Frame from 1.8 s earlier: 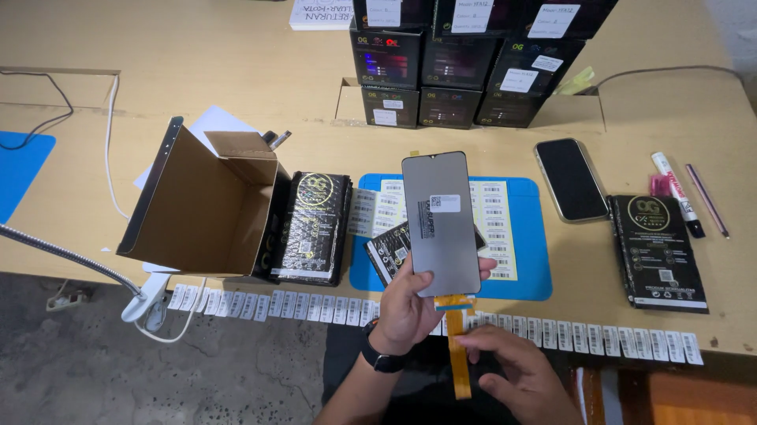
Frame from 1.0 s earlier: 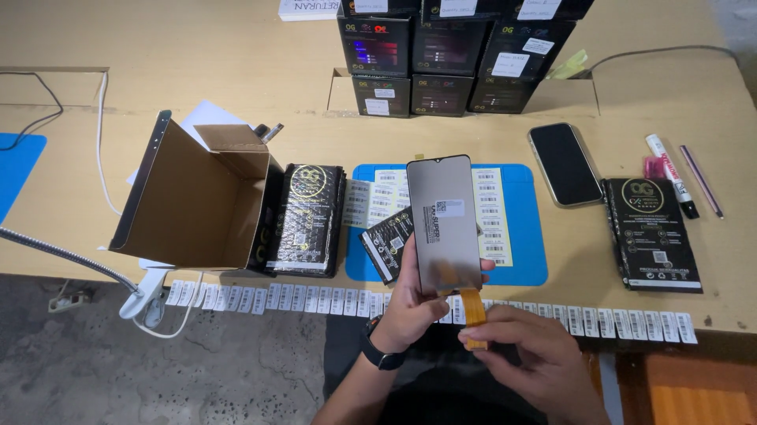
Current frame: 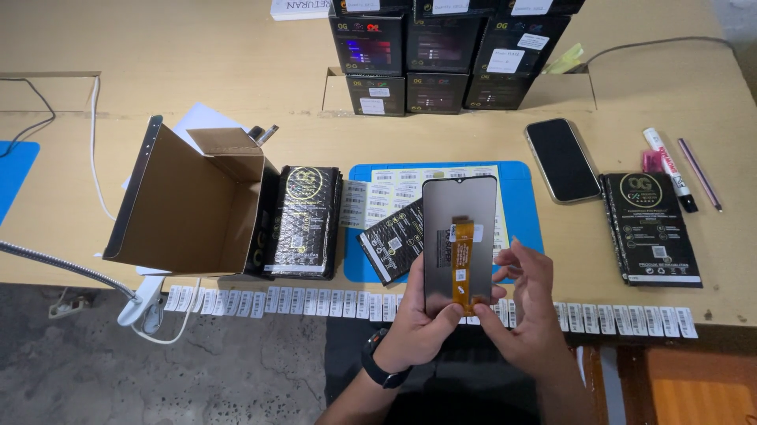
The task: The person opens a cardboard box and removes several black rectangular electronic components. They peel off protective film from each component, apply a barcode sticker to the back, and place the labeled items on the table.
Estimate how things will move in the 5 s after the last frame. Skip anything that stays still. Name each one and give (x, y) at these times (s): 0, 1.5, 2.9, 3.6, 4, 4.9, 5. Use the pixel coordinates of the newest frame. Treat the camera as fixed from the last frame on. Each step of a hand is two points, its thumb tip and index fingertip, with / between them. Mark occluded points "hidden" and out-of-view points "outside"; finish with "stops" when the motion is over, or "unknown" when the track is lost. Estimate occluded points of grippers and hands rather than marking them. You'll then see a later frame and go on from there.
phone display panel with orange flex cable: (458, 246) (497, 273) (436, 231) (461, 238) (492, 267) (470, 258) (474, 260)
left hand: (461, 303)/(446, 246) (470, 331)/(474, 304) (439, 298)/(437, 292) (435, 304)/(435, 287) (457, 320)/(464, 302) (454, 318)/(455, 312) (452, 316)/(450, 314)
right hand: (481, 304)/(512, 245) (548, 232)/(556, 218) (423, 414)/(423, 421) (562, 380)/(593, 377) (565, 286)/(580, 281) (487, 383)/(461, 377) (484, 375)/(456, 351)

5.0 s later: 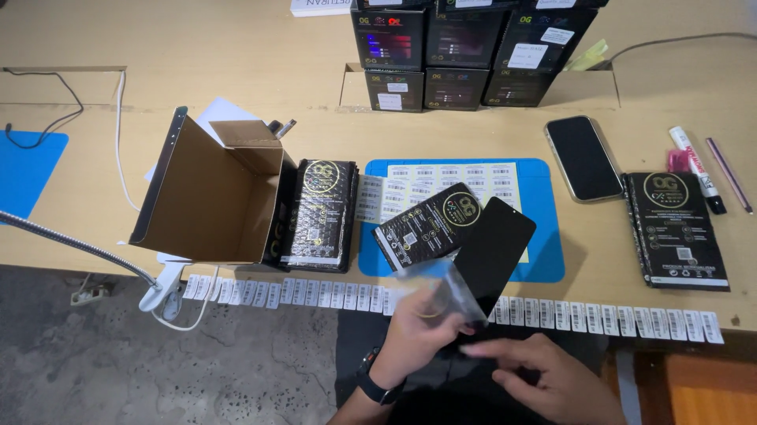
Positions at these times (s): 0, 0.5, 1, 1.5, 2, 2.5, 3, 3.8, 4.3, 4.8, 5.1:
phone display panel with orange flex cable: (488, 260) (496, 271) (494, 269) (505, 272) (501, 270) (492, 249) (504, 255) (484, 242) (516, 263) (532, 270) (533, 265)
left hand: (464, 315)/(463, 313) (476, 326)/(479, 311) (474, 323)/(477, 316) (476, 328)/(487, 310) (471, 324)/(480, 296) (474, 313)/(478, 289) (480, 319)/(484, 295) (469, 306)/(471, 286) (479, 320)/(486, 293) (462, 303)/(488, 292) (450, 300)/(457, 317)
right hand: (495, 375)/(467, 351) (520, 330)/(522, 263) (498, 376)/(473, 330) (518, 337)/(499, 285) (568, 283)/(566, 235) (472, 328)/(469, 290) (498, 305)/(487, 296) (478, 317)/(487, 262) (517, 300)/(510, 286) (519, 307)/(515, 290) (526, 305)/(522, 287)

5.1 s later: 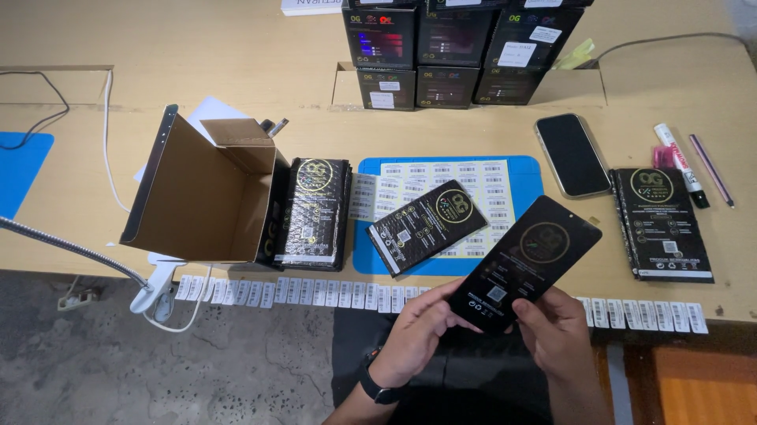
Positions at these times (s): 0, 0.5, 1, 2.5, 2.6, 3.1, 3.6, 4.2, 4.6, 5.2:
phone display panel with orange flex cable: (524, 264) (521, 269) (486, 288) (464, 301) (462, 301) (497, 270) (505, 262) (505, 269) (502, 274) (482, 267)
left hand: (443, 301)/(449, 318) (445, 297)/(468, 284) (464, 300)/(470, 292) (423, 283)/(452, 274) (443, 288)/(455, 278) (446, 299)/(461, 264) (472, 305)/(471, 279) (435, 287)/(468, 285) (455, 293)/(470, 288) (470, 327)/(466, 268)
right hand: (517, 304)/(514, 287) (511, 309)/(508, 290) (488, 318)/(481, 300) (475, 326)/(466, 309) (474, 328)/(465, 308) (502, 303)/(499, 283) (501, 301)/(500, 275) (500, 302)/(498, 281) (497, 305)/(494, 285) (474, 318)/(476, 281)

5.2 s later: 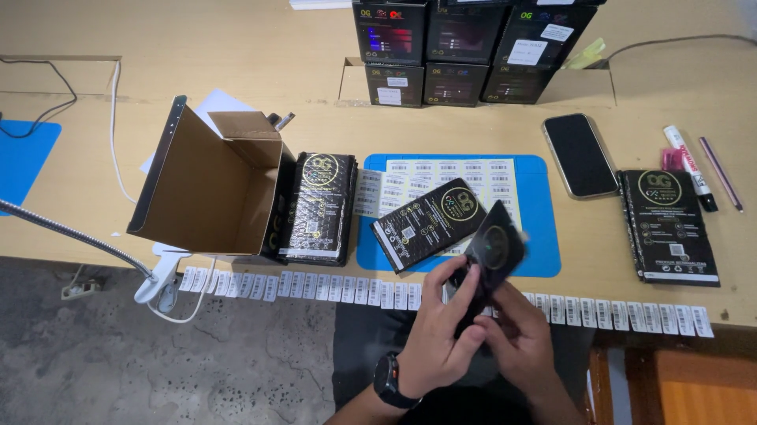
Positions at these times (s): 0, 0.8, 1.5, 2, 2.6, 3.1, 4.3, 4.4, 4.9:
phone display panel with orange flex cable: (488, 266) (429, 248) (433, 259) (442, 265) (461, 272) (466, 277) (552, 283) (561, 286) (609, 290)
white barcode sticker: (703, 322) (703, 322) (717, 340) (680, 321) (460, 285) (462, 282) hidden hidden hidden
left hand: (476, 326)/(473, 266) (435, 325)/(426, 247) (439, 327)/(427, 255) (440, 323)/(435, 262) (452, 343)/(452, 276) (461, 344)/(451, 275) (505, 334)/(530, 282) (519, 333)/(544, 287) (447, 267)/(444, 197)
right hand: (479, 317)/(482, 280) (466, 369)/(452, 354) (706, 346)/(705, 350) (675, 329)/(712, 340) (458, 281)/(487, 292) (472, 275)/(537, 235) (527, 346)/(527, 285) (523, 325)/(529, 284) (589, 318)/(602, 286)

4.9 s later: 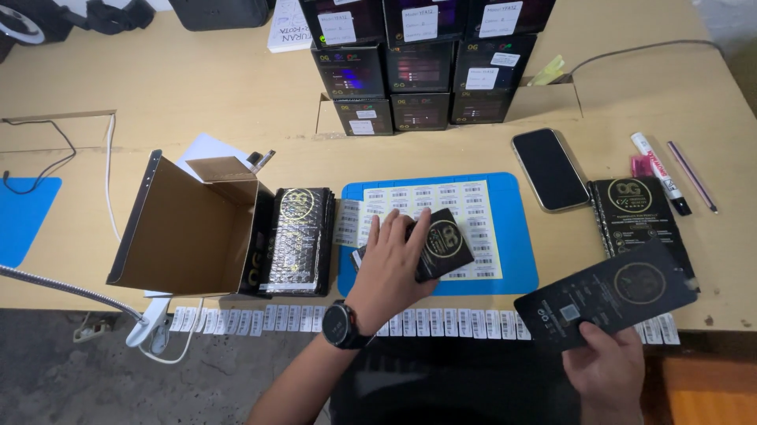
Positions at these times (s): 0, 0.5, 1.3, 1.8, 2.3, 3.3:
phone display panel with orange flex cable: (606, 296) (621, 283) hidden hidden hidden hidden
black and gold bubble pouch: (423, 248) (469, 320) (533, 293) (640, 224) (655, 223) (655, 223)
black and gold bubble pouch: (296, 240) (296, 240) (296, 240) (298, 240) (348, 268) (451, 269)
left hand: (439, 285)/(429, 216) (483, 360)/(487, 269) (447, 333)/(414, 260) (305, 302)/(300, 279) (329, 312)/(328, 309) (440, 305)/(416, 242)
right hand: (589, 327)/(599, 293) (572, 314)/(592, 278) (544, 329)/(550, 297) (637, 238)/(665, 212) (582, 287)/(567, 279) (657, 310)/(666, 284)

